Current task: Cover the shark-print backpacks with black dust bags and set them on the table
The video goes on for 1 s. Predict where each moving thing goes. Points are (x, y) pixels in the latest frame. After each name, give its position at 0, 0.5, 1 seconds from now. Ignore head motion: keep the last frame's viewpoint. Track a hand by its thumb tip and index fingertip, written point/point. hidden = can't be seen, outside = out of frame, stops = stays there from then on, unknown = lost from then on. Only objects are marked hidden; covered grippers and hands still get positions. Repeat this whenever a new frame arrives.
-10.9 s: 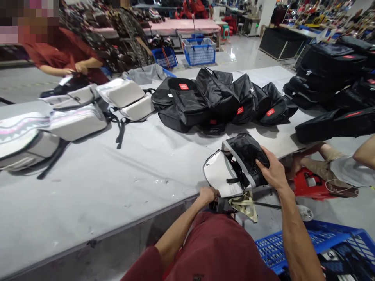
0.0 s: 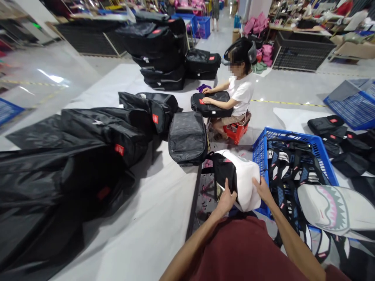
white backpack with black lining: (236, 180) (235, 184) (246, 192)
left hand: (234, 191)/(225, 178) (231, 205)/(227, 187) (233, 196)/(232, 177)
right hand: (252, 175)/(252, 175) (256, 174)/(260, 180) (260, 174)/(260, 185)

